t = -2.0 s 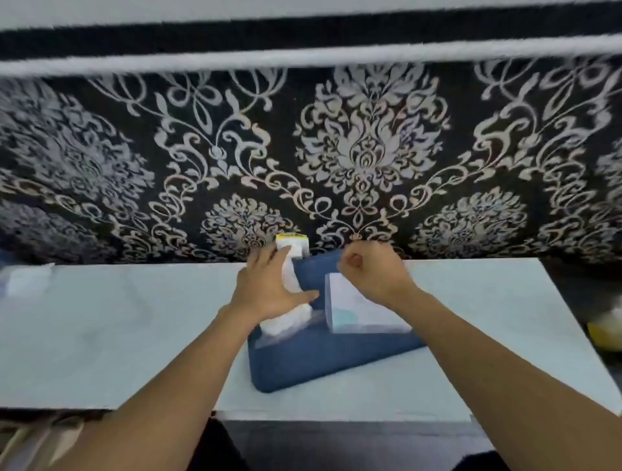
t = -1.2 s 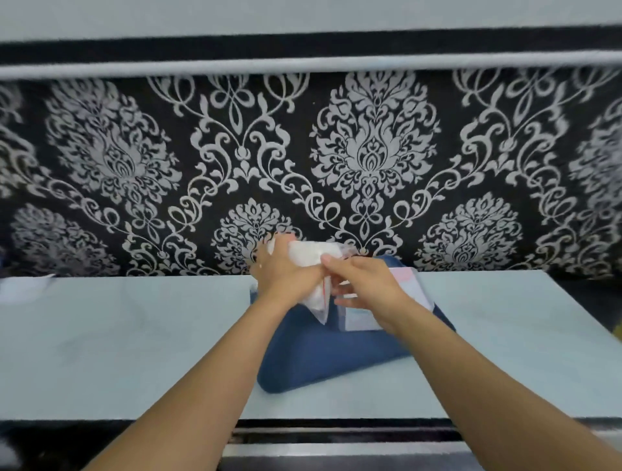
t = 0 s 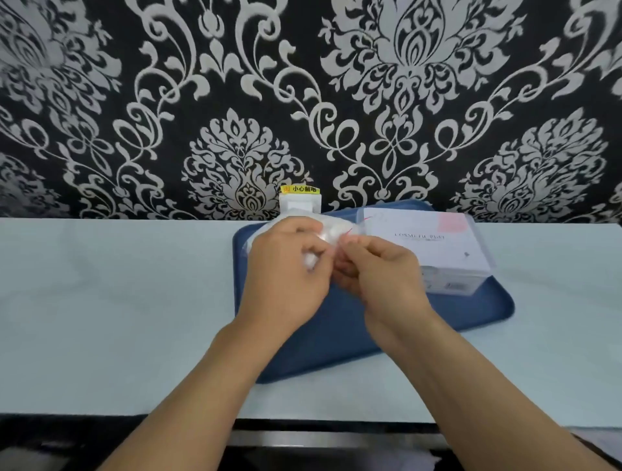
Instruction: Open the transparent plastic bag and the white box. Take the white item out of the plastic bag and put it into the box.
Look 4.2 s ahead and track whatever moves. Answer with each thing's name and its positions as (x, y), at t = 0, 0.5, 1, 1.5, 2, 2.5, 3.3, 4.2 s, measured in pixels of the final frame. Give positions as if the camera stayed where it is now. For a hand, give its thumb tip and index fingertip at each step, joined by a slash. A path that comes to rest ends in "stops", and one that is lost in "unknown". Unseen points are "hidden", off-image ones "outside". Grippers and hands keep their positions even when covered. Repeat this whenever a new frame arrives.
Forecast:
clear zip bag of cotton pads: (306, 243) (306, 248) (311, 249) (313, 257) (302, 256) (306, 253) (298, 253) (294, 242)
white translucent lidded box: (424, 251) (424, 251) (424, 251) (424, 251) (420, 251) (417, 253) (427, 267) (429, 268)
left hand: (329, 251)/(338, 257) (309, 242)/(315, 247) (279, 205)/(283, 214) (306, 264)/(305, 220) (267, 281)/(291, 237) (287, 280)/(289, 224) (381, 292)/(390, 284) (277, 245)/(285, 247)
right hand: (343, 246)/(335, 254) (338, 243)/(328, 251) (351, 284)/(355, 296) (382, 257)/(361, 252) (381, 269)/(390, 215) (412, 270)/(400, 246) (389, 227)/(388, 214) (308, 255)/(298, 242)

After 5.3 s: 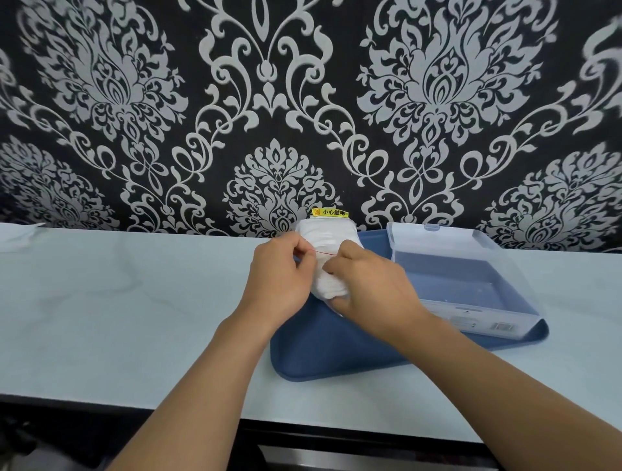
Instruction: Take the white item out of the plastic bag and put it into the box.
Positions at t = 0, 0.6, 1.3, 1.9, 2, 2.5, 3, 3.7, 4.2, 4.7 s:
stack of white cotton pads: (331, 282) (397, 241) (380, 251) (367, 239) (367, 241) (376, 253) (374, 255) (375, 247) (377, 248) (378, 254)
left hand: (308, 250)/(312, 254) (378, 232)/(379, 227) (374, 249)/(374, 235) (358, 243)/(359, 231) (360, 245)/(357, 227) (372, 236)/(378, 235) (366, 236)/(370, 232) (368, 232)/(373, 224) (366, 234)/(375, 224) (353, 237)/(374, 232)
right hand: (326, 290)/(322, 268) (406, 238)/(382, 231) (389, 262)/(371, 240) (387, 251)/(397, 240) (387, 249)/(399, 235) (377, 257)/(400, 234) (391, 243)/(410, 227) (389, 239)/(404, 239) (390, 235)/(404, 234) (385, 249)/(389, 234)

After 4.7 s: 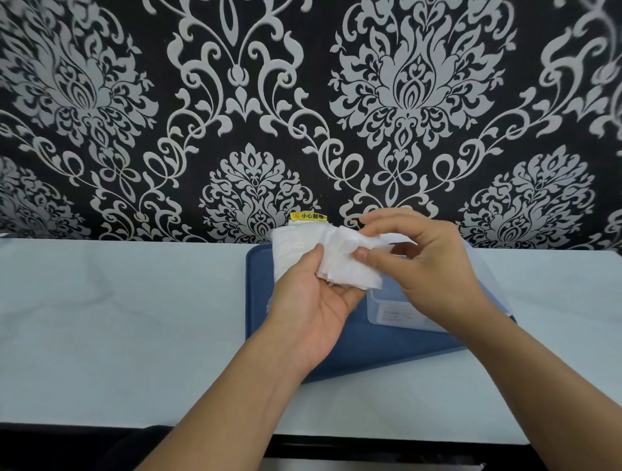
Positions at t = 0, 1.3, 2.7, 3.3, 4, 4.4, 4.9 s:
clear zip bag of cotton pads: (298, 260) (298, 260) (298, 260) (298, 260) (310, 267) (303, 261) (305, 256)
stack of white cotton pads: (351, 258) (356, 253) (465, 280) (471, 274) stops
left hand: (326, 242)/(347, 236) (343, 231)/(363, 232) (446, 301)/(405, 310) (446, 305)/(408, 316) (322, 251)/(329, 217) (282, 280)/(282, 256) (272, 265)/(286, 237)
right hand: (356, 253)/(359, 238) (366, 243)/(369, 239) (459, 267)/(471, 253) (469, 232)/(459, 247) (356, 288)/(335, 301) (318, 287)/(303, 254) (318, 274)/(342, 250)

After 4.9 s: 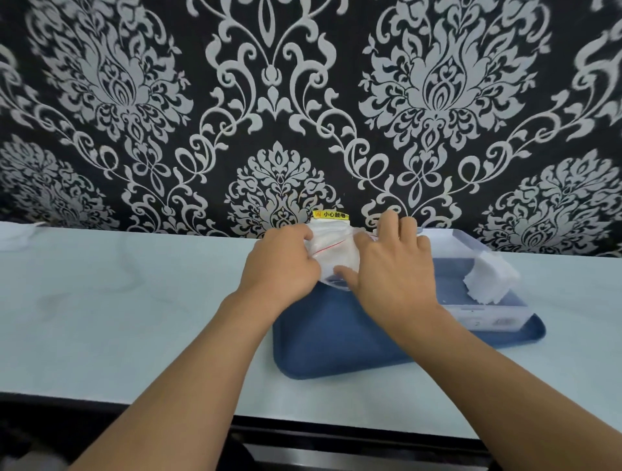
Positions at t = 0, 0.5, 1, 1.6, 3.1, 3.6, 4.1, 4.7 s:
clear zip bag of cotton pads: (328, 253) (331, 256) (332, 257) (337, 266) (322, 259) stops
stack of white cotton pads: hidden (356, 285) (355, 287) (400, 257) (407, 244) (404, 242) (419, 247) (437, 256)
left hand: (300, 258)/(313, 233) (326, 274)/(336, 239) (322, 268)/(330, 239) (390, 240)/(368, 210) (381, 241)/(396, 237) (376, 238)/(394, 236) (392, 242)/(409, 238) (416, 259)/(404, 230)
right hand: (343, 270)/(368, 247) (364, 294)/(345, 266) (358, 282)/(347, 270) (379, 256)/(376, 248) (393, 251)/(407, 238) (404, 258)/(395, 245) (392, 262)/(399, 203) (415, 269)/(406, 230)

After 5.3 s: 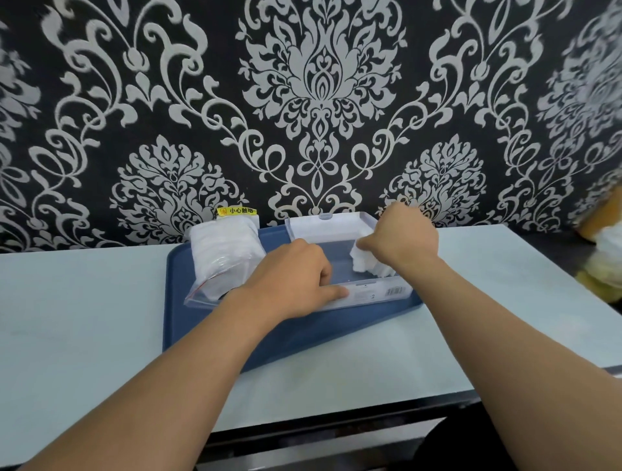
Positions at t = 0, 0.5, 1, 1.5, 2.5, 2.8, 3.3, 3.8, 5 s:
single white cotton pad: hidden hidden (344, 250) (343, 233) (365, 252) (368, 258) hidden hidden hidden
left hand: (347, 287)/(315, 294) (347, 288)/(314, 298) (350, 288)/(321, 291) (322, 235)/(330, 232) (367, 276)/(363, 262) (362, 274)/(362, 264) (339, 253)/(349, 254) (219, 309)/(214, 265) (206, 274)/(206, 250)
right hand: (362, 241)/(384, 236) (346, 240)/(390, 235) (350, 236)/(356, 229) (348, 225)/(353, 216) (363, 252)/(382, 249) (386, 226)/(382, 237) (378, 246)/(374, 256) (237, 299)/(230, 282) (220, 292)/(225, 275)

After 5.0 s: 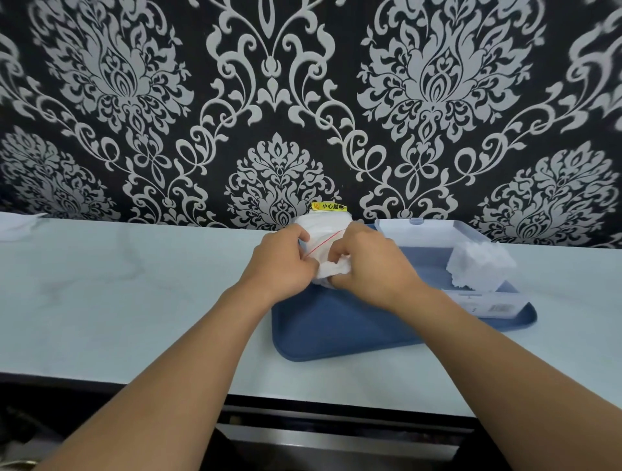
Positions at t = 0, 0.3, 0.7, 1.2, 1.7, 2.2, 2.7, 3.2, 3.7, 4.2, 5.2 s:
stack of white cotton pads: (334, 267) (369, 234) (389, 227) (435, 257) (445, 242) (449, 236) (450, 240) (449, 242) (451, 242) (469, 232) (461, 267)
left hand: (310, 260)/(309, 239) (323, 224)/(318, 210) (394, 211)/(395, 213) (460, 254)/(453, 249) (468, 264)/(436, 226) (472, 260)/(448, 227) (483, 270)/(451, 233) (490, 281)/(453, 240) (480, 274)/(446, 236) (470, 281)/(441, 221) (478, 302)/(441, 282)
right hand: (323, 278)/(327, 263) (370, 241)/(362, 229) (403, 212)/(379, 202) (451, 178)/(406, 201) (446, 245)/(454, 249) (453, 218)/(445, 235) (454, 241)/(447, 249) (447, 262)/(447, 259) (444, 252)/(443, 262) (464, 223)/(475, 244) (438, 243)/(468, 231)

